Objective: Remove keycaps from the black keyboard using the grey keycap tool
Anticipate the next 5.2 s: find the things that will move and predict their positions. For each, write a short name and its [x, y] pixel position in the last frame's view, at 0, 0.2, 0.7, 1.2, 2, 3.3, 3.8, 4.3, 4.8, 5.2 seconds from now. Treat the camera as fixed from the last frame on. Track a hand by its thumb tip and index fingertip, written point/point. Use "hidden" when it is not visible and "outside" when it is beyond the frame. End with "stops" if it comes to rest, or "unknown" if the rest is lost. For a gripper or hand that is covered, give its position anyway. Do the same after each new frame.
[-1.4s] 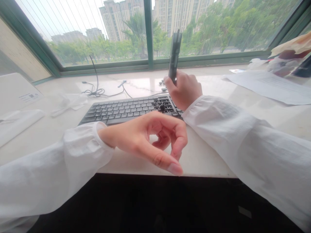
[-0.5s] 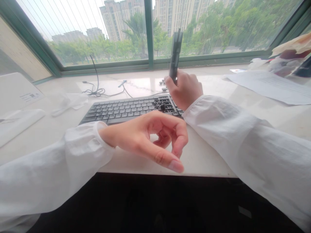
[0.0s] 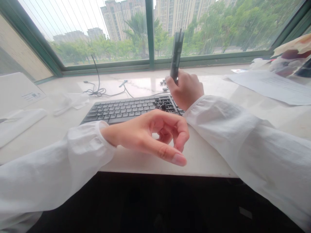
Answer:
grey keycap tool: [176, 58] [176, 58] [176, 58] [178, 58] [191, 51] [176, 80] [175, 81] [204, 65] [205, 69] [203, 70]
black keycap: hidden hidden hidden hidden hidden [157, 95] [157, 93] [149, 93] stops
left hand: [189, 168]/[176, 149] [190, 167]/[176, 150] [188, 171]/[175, 151] [181, 157]/[156, 155] [166, 106]/[162, 106] [156, 94]/[154, 91] [158, 97]/[156, 95] [149, 95]/[147, 94] stops
right hand: [168, 77]/[170, 82] [168, 78]/[170, 83] [168, 77]/[169, 78] [171, 72]/[171, 79] [186, 61]/[185, 68] [158, 90]/[168, 81] [158, 91]/[168, 81] [188, 63]/[193, 68] [189, 73]/[197, 73] [186, 75]/[195, 74]

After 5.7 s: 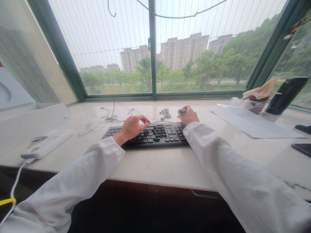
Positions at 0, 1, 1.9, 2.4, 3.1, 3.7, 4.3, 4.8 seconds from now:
grey keycap tool: [185, 110] [179, 114] [178, 114] [178, 114] [180, 110] [173, 106] [162, 112] [161, 111]
black keycap: [148, 122] [159, 112] hidden hidden hidden hidden hidden hidden
left hand: [149, 123]/[148, 122] [159, 112]/[158, 112] [162, 116]/[161, 114] [162, 116]/[161, 114] [145, 110]/[143, 111] [149, 118]/[146, 119] [155, 113]/[158, 111] [156, 113]/[157, 110]

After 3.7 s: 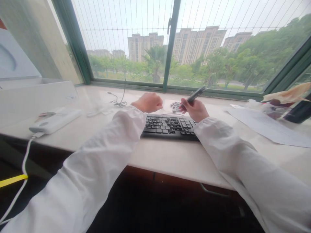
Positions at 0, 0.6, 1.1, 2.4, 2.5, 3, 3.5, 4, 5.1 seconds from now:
grey keycap tool: [193, 97] [181, 102] [181, 101] [185, 102] [183, 102] [181, 102] [180, 102] [180, 102] [175, 99]
left hand: [163, 107]/[159, 109] [173, 102]/[175, 101] [176, 103]/[176, 100] [167, 112]/[165, 113] [169, 115]/[164, 114] [165, 119]/[163, 117] stops
right hand: [181, 98]/[181, 106] [171, 109]/[172, 108] [172, 111]/[171, 108] [172, 109]/[176, 107] [170, 110]/[175, 107] [169, 110]/[171, 109] [169, 111]/[171, 111] [169, 111]/[171, 112] [167, 109]/[167, 109]

